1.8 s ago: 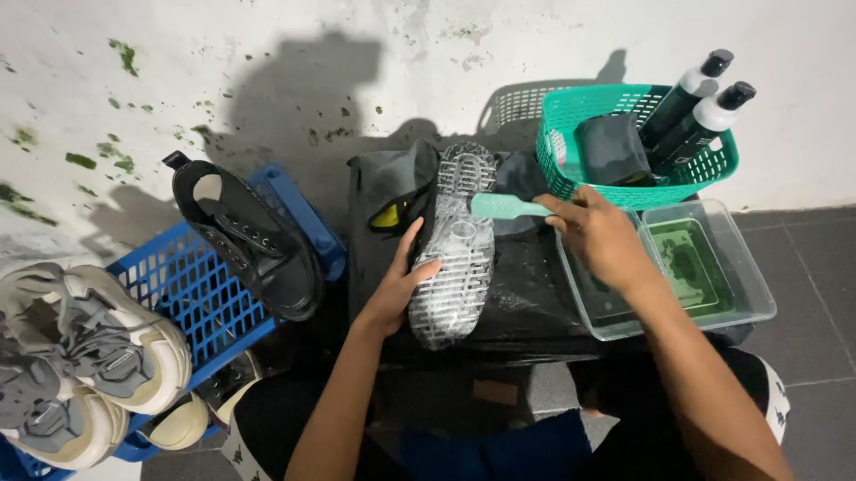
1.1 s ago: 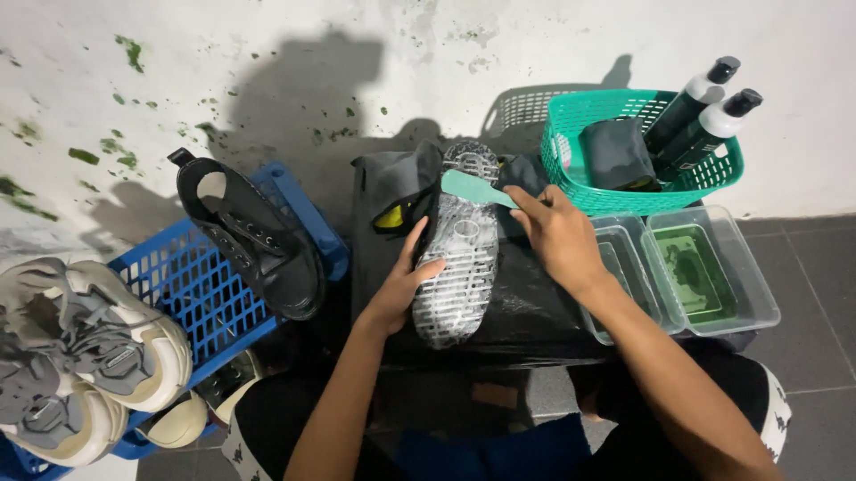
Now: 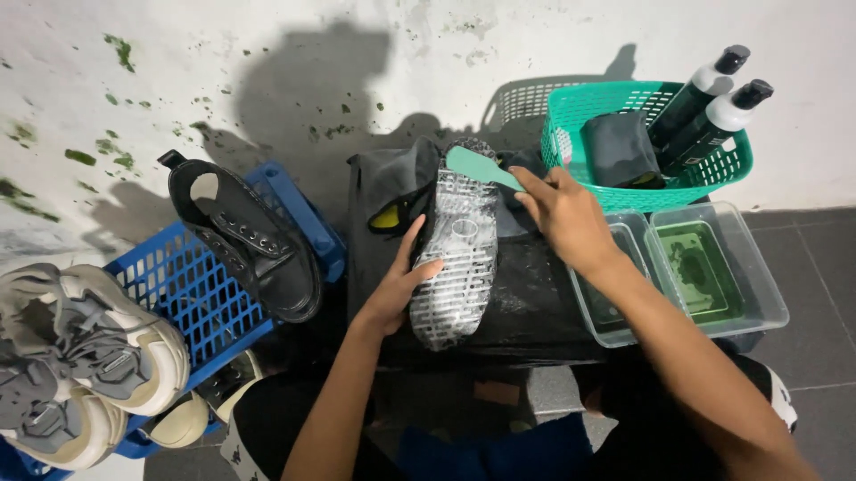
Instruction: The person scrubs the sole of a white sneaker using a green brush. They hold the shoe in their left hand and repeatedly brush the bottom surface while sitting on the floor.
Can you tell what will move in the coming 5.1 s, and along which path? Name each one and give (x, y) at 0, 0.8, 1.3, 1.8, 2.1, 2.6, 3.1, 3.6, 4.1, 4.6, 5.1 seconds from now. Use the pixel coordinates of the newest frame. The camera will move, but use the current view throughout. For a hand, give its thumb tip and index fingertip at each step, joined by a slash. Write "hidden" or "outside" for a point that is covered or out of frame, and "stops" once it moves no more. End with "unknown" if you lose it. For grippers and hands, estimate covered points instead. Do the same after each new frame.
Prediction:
black shoe with soapy white sole: (456, 246) (477, 251) (483, 266) (477, 271) (480, 272) (477, 272) (476, 273) (477, 271) (469, 273) stops
mint green brush: (484, 170) (478, 174) (474, 191) (481, 172) (479, 177) (465, 197) (498, 180) (510, 191) (507, 211) (502, 223) (497, 228)
left hand: (451, 272)/(429, 219) (458, 263)/(445, 244) (478, 278)/(457, 252) (475, 273)/(439, 226) (477, 277)/(439, 224) (476, 276)/(436, 224) (471, 272)/(434, 222) (460, 270)/(435, 229) (460, 270)/(435, 222) stops
right hand: (519, 197)/(512, 173) (513, 200)/(502, 177) (510, 216)/(504, 200) (516, 207)/(510, 187) (512, 208)/(508, 194) (499, 228)/(490, 214) (526, 216)/(525, 203) (543, 228)/(532, 207) (551, 234)/(531, 210) (543, 244)/(534, 229) (544, 236)/(525, 220)

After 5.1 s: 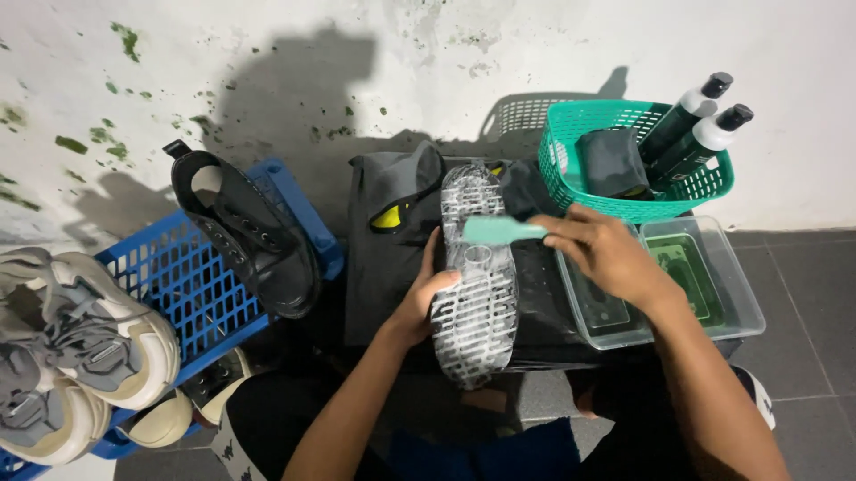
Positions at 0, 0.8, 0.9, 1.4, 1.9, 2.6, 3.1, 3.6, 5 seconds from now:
mint green brush: (503, 231) (511, 183) (505, 178) (494, 208) (510, 185) (497, 190) (494, 195) (496, 187) (482, 253)
left hand: (467, 273)/(442, 223) (460, 274)/(439, 228) (461, 274)/(441, 227) (461, 275)/(441, 229) (474, 278)/(445, 226) (473, 281)/(446, 228) (465, 277)/(441, 230) (475, 284)/(445, 227) (442, 250)/(441, 223)
right hand: (549, 241)/(530, 225) (538, 225)/(536, 202) (528, 218)/(528, 196) (533, 243)/(522, 222) (539, 225)/(535, 205) (522, 232)/(525, 216) (528, 232)/(527, 214) (528, 226)/(527, 209) (532, 264)/(508, 246)

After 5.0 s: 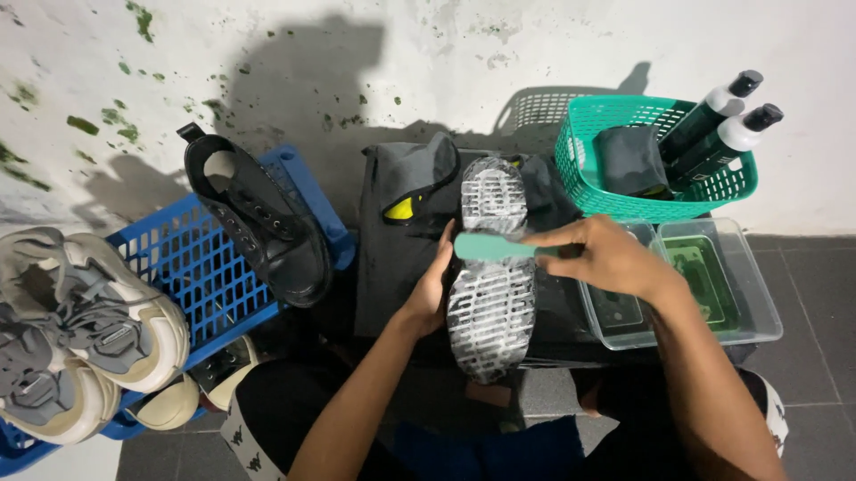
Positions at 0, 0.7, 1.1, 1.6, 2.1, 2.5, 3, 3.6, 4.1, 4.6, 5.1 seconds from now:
mint green brush: (496, 247) (500, 272) (510, 267) (490, 307) (482, 320) (514, 265) (534, 220) (521, 188) (530, 174) (520, 192) (520, 195)
left hand: (457, 243)/(455, 216) (480, 260)/(464, 215) (474, 257)/(461, 216) (472, 256)/(459, 214) (471, 259)/(459, 218) (473, 251)/(459, 206) (450, 248)/(454, 220) (479, 271)/(453, 219) (489, 275)/(459, 216) (486, 276)/(459, 218) (476, 274)/(455, 223)
right hand: (547, 260)/(524, 242) (553, 276)/(530, 259) (561, 268)/(537, 252) (539, 301)/(514, 289) (530, 314)/(506, 304) (569, 272)/(547, 258) (592, 247)/(571, 217) (561, 218)/(549, 194) (557, 215)/(556, 195) (561, 224)/(551, 206) (560, 231)/(547, 210)

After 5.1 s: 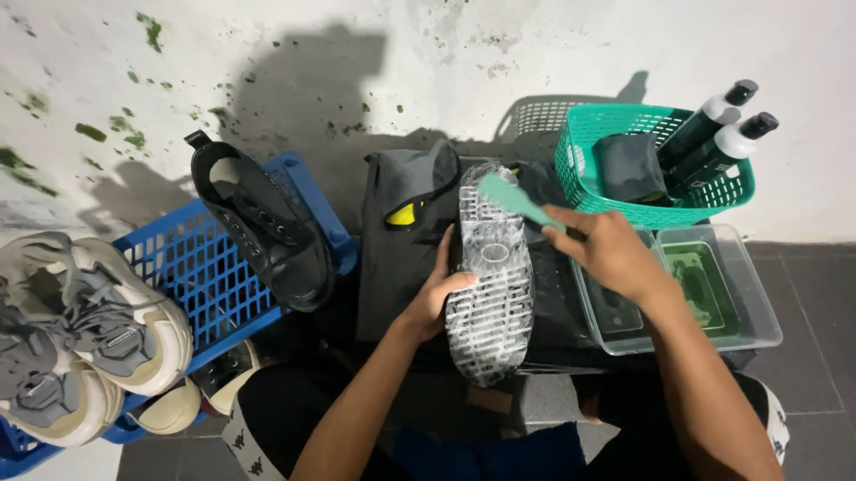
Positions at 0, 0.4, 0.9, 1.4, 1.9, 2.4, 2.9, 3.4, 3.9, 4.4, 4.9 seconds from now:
black shoe with soapy white sole: (491, 273) (490, 271) (492, 272) (486, 267) (491, 270) (491, 269) (479, 261) stops
mint green brush: (515, 199) (514, 199) (506, 225) (499, 237) (510, 231) (509, 237) (505, 230) (499, 245) (475, 284) (477, 260) (471, 282)
left hand: (472, 277)/(451, 228) (482, 278)/(458, 223) (466, 248)/(456, 218) (463, 248)/(453, 216) (487, 290)/(455, 222) (488, 287)/(451, 219) (477, 278)/(443, 228) (467, 272)/(438, 224) (449, 257)/(437, 218) (448, 257)/(439, 207) (463, 316)/(437, 212)
right hand: (554, 234)/(541, 214) (558, 239)/(545, 215) (550, 256)/(534, 234) (541, 261)/(523, 238) (552, 254)/(535, 231) (554, 254)/(533, 232) (548, 245)/(527, 222) (539, 256)/(521, 240) (516, 280)/(499, 271) (519, 266)/(505, 255) (511, 282)/(492, 268)

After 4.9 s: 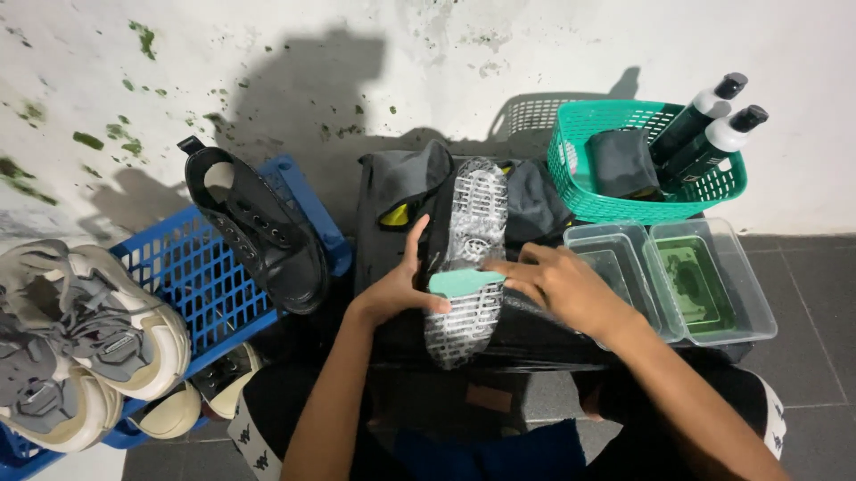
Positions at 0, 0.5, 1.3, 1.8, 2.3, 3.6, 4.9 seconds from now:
mint green brush: (465, 281) (477, 252) (473, 248) (485, 240) (482, 245) (488, 242) (490, 248)
right hand: (505, 280)/(486, 266) (516, 263)/(496, 246) (514, 254)/(491, 229) (524, 254)/(508, 238) (518, 256)/(509, 247) (525, 255)/(512, 245) (527, 262)/(511, 244)

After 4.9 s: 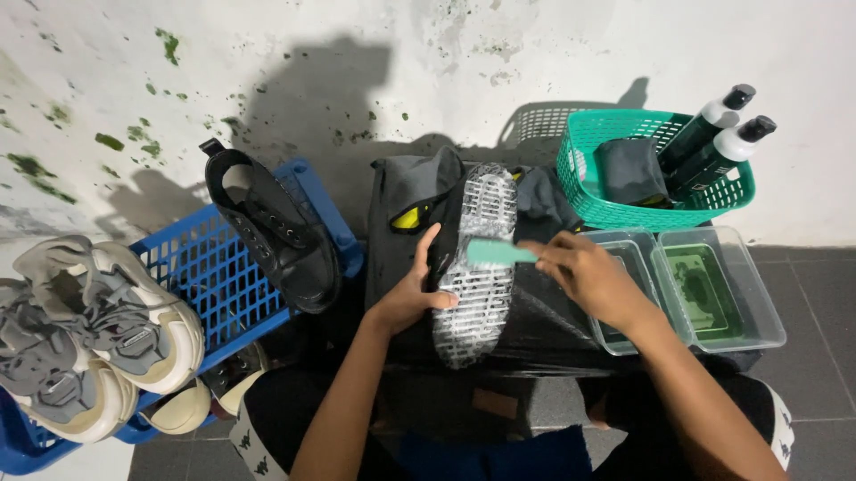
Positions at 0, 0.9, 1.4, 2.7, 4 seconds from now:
mint green brush: (502, 253) (524, 256) (528, 290) (497, 327) (485, 279)
left hand: (460, 307)/(438, 224) (459, 308)/(435, 224) (458, 306)/(436, 223) (460, 306)/(435, 222) (461, 271)/(450, 222)
right hand: (539, 267)/(523, 248) (566, 261)/(543, 246) (564, 274)/(535, 264) (531, 314)/(514, 311) (526, 276)/(506, 257)

